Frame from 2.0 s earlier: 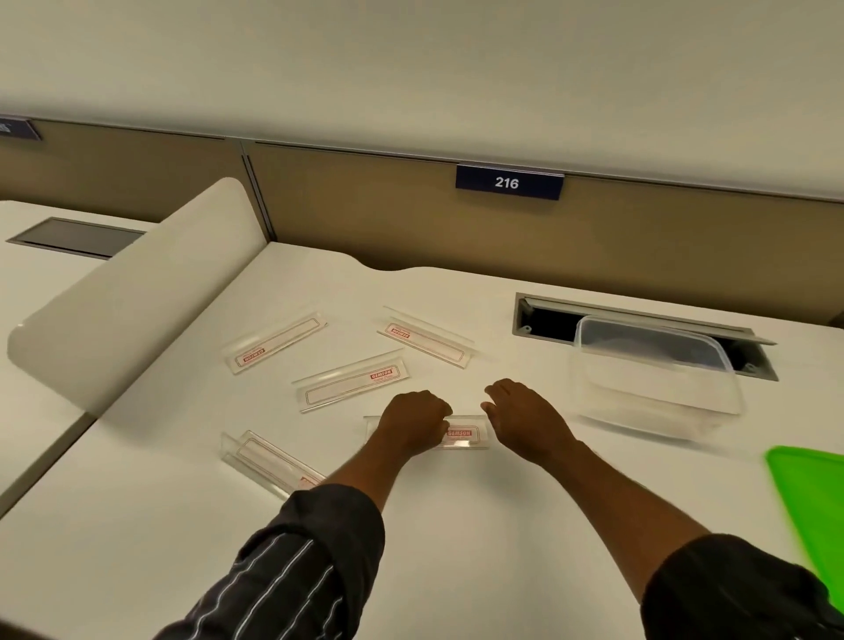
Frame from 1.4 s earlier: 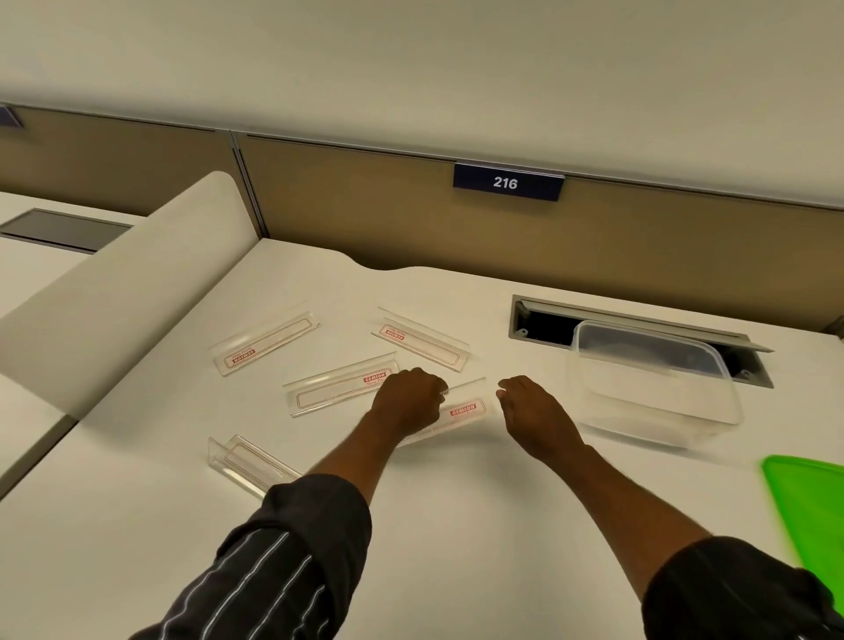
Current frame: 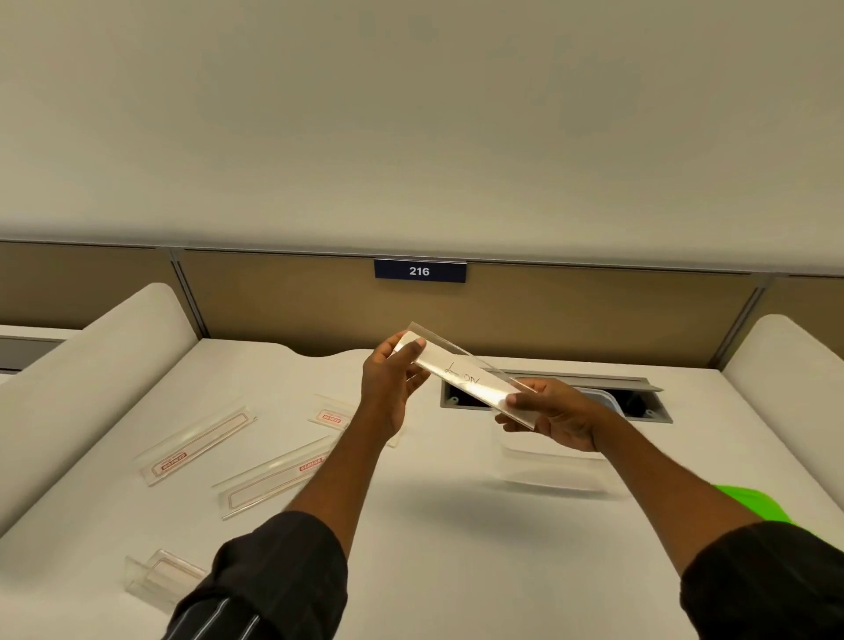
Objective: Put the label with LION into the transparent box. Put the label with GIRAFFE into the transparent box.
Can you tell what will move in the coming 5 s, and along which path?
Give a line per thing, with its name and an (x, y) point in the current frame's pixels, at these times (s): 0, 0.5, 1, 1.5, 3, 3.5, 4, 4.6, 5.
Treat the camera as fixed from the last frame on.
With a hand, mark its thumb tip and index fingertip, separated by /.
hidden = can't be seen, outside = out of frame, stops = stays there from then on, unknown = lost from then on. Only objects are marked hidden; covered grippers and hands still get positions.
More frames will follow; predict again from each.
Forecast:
clear label holder marked LION: (464, 375) (520, 375) (558, 390) (559, 408) (542, 437) stops
left hand: (422, 346)/(417, 337) (473, 360)/(470, 357) (517, 390)/(508, 373) (521, 399)/(519, 382) (523, 413)/(519, 406) (487, 385)/(477, 385) (347, 448)/(349, 429) (200, 507)/(197, 502) (213, 480)/(215, 478)
right hand: (507, 405)/(491, 400) (567, 394)/(550, 378) (602, 399)/(591, 381) (592, 412)/(586, 394) (562, 427)/(565, 415) (534, 376)/(532, 380) (407, 417)/(417, 420) (282, 474)/(296, 470) (288, 456)/(297, 448)

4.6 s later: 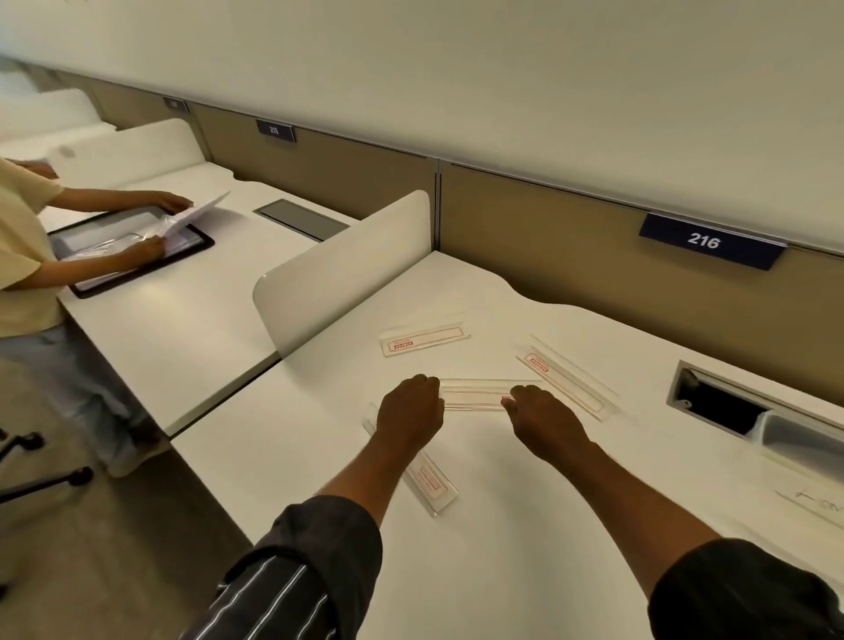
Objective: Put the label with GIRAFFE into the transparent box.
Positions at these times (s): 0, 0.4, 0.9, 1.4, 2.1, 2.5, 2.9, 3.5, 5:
clear label holder marked GIRAFFE: (472, 395) (479, 395) (481, 398) (488, 348) (622, 350) (787, 411) outside outside outside
left hand: (438, 393)/(433, 387) (443, 375)/(442, 374) (436, 377)/(443, 378) (482, 338)/(461, 342) (619, 369)/(613, 367) (784, 440)/(789, 436) outside outside (826, 423)/(834, 431)
right hand: (507, 398)/(515, 400) (506, 383)/(513, 380) (540, 412)/(528, 399) (540, 360)/(535, 369) (664, 335)/(677, 326) outside outside outside outside

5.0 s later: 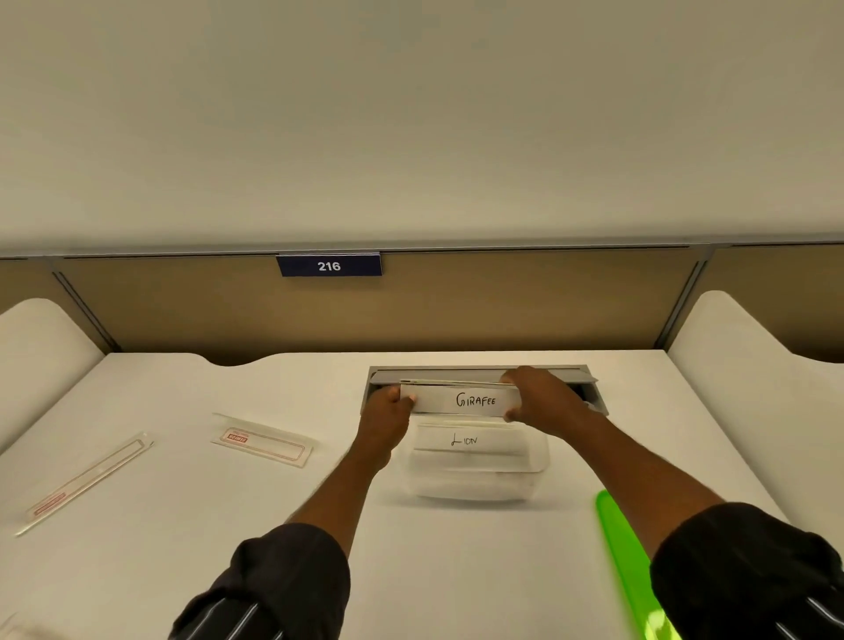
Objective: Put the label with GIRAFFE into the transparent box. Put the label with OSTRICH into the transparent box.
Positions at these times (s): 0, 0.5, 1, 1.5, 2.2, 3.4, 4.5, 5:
clear label holder marked GIRAFFE: (460, 399) (470, 414) (472, 423) (474, 431) (472, 431) (464, 437) stops
clear label holder marked OSTRICH: (264, 441) (264, 441) (264, 441) (264, 441) (264, 441) (264, 441) (249, 421) (282, 364)
left hand: (410, 395)/(417, 399) (418, 408)/(421, 401) (429, 413)/(425, 408) (431, 421)/(430, 411) (432, 424)/(432, 412) (163, 447)/(172, 450) (224, 435)/(225, 433) (246, 412)/(257, 443)
right hand: (503, 416)/(502, 376) (508, 428)/(509, 397) (508, 433)/(507, 407) (506, 432)/(507, 416) (503, 435)/(506, 418) (234, 447)/(257, 429) (260, 412)/(267, 415) (289, 377)/(296, 377)

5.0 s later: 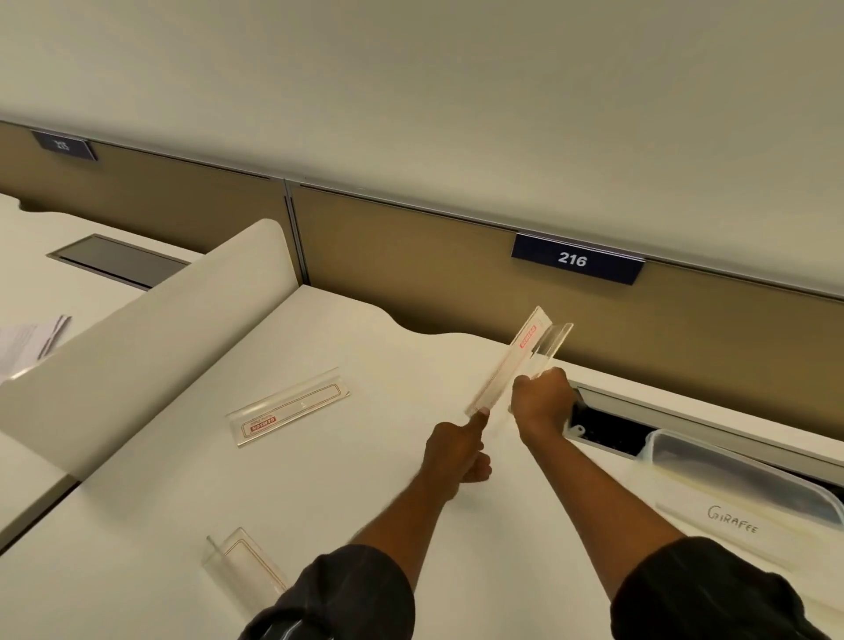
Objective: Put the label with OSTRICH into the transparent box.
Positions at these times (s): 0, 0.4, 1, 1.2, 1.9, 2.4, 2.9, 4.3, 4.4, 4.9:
clear label holder marked OSTRICH: (521, 363) (551, 369) (608, 387) (646, 392) (777, 427) (809, 492) (784, 533) (738, 559) stops
left hand: (484, 408)/(482, 443) (506, 411)/(517, 418) (522, 364)/(523, 402) (594, 356)/(541, 355) (719, 379)/(682, 396) (747, 469)/(708, 442) (707, 504)/(684, 472) (659, 503)/(655, 489) (659, 502)/(655, 488) (667, 504)/(657, 494)
right hand: (525, 380)/(530, 382) (557, 377)/(570, 371) (662, 380)/(666, 358) (731, 378)/(703, 373) outside/(839, 459) outside outside/(841, 528) (801, 580)/(787, 548) (798, 581)/(786, 549) (794, 577)/(780, 547)

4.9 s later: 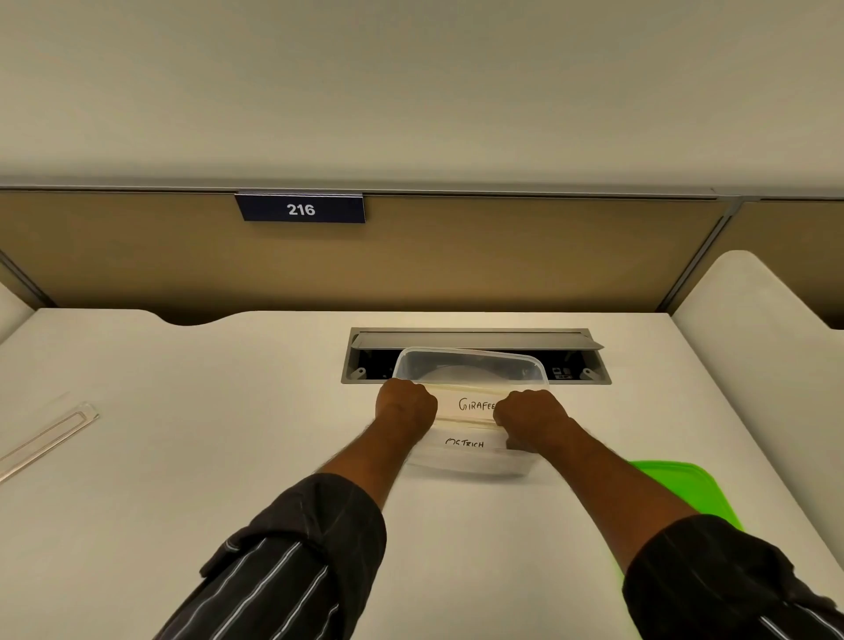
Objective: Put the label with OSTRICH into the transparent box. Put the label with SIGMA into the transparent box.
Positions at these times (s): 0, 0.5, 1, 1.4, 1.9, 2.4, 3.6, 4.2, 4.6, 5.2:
clear label holder marked SIGMA: (44, 441) (44, 441) (44, 441) (44, 441) (44, 441) (41, 446) (237, 349) (383, 341) (469, 378) (476, 399)
left hand: (412, 414)/(408, 407) (416, 412)/(418, 406) (390, 398)/(398, 379) (125, 453)/(132, 420) outside outside (201, 405)/(185, 348) (324, 400)/(321, 350) (417, 407)/(420, 359) (429, 403)/(437, 375)
right hand: (511, 436)/(505, 416) (515, 433)/(510, 415) (452, 397)/(464, 384) (236, 436)/(262, 413) (43, 489)/(71, 456) (80, 454)/(107, 432) (240, 333)/(238, 349) (421, 335)/(460, 288) (512, 396)/(497, 366) (511, 409)/(499, 382)

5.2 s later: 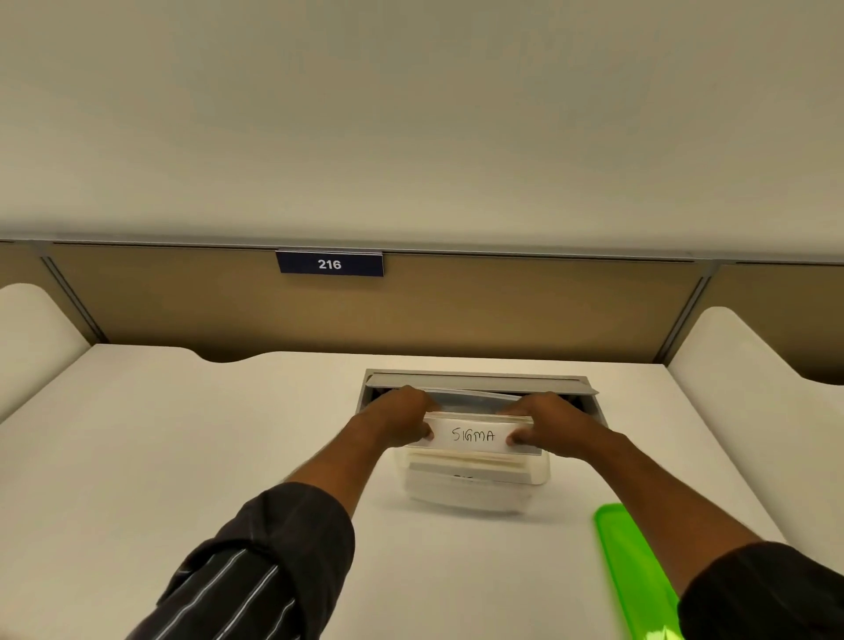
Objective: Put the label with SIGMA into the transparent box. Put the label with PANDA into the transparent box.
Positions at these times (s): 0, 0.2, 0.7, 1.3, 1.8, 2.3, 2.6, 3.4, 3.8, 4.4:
clear label holder marked SIGMA: (476, 433) (478, 437) (474, 444) (473, 458) (473, 470) (471, 474) (472, 477) (458, 482) hidden hidden
left hand: (433, 433)/(441, 409) (433, 434)/(440, 413) (430, 436)/(439, 417) (431, 446)/(437, 423) (431, 454)/(439, 436) (422, 458)/(433, 444) (422, 455)/(429, 445) (401, 427)/(399, 401) (203, 479)/(217, 450) outside
right hand: (506, 441)/(496, 417) (509, 441)/(499, 420) (507, 447)/(501, 429) (507, 459)/(497, 442) (508, 469)/(499, 447) (508, 474)/(500, 456) (510, 476)/(503, 459) (442, 417)/(445, 394) (262, 473)/(273, 433) outside

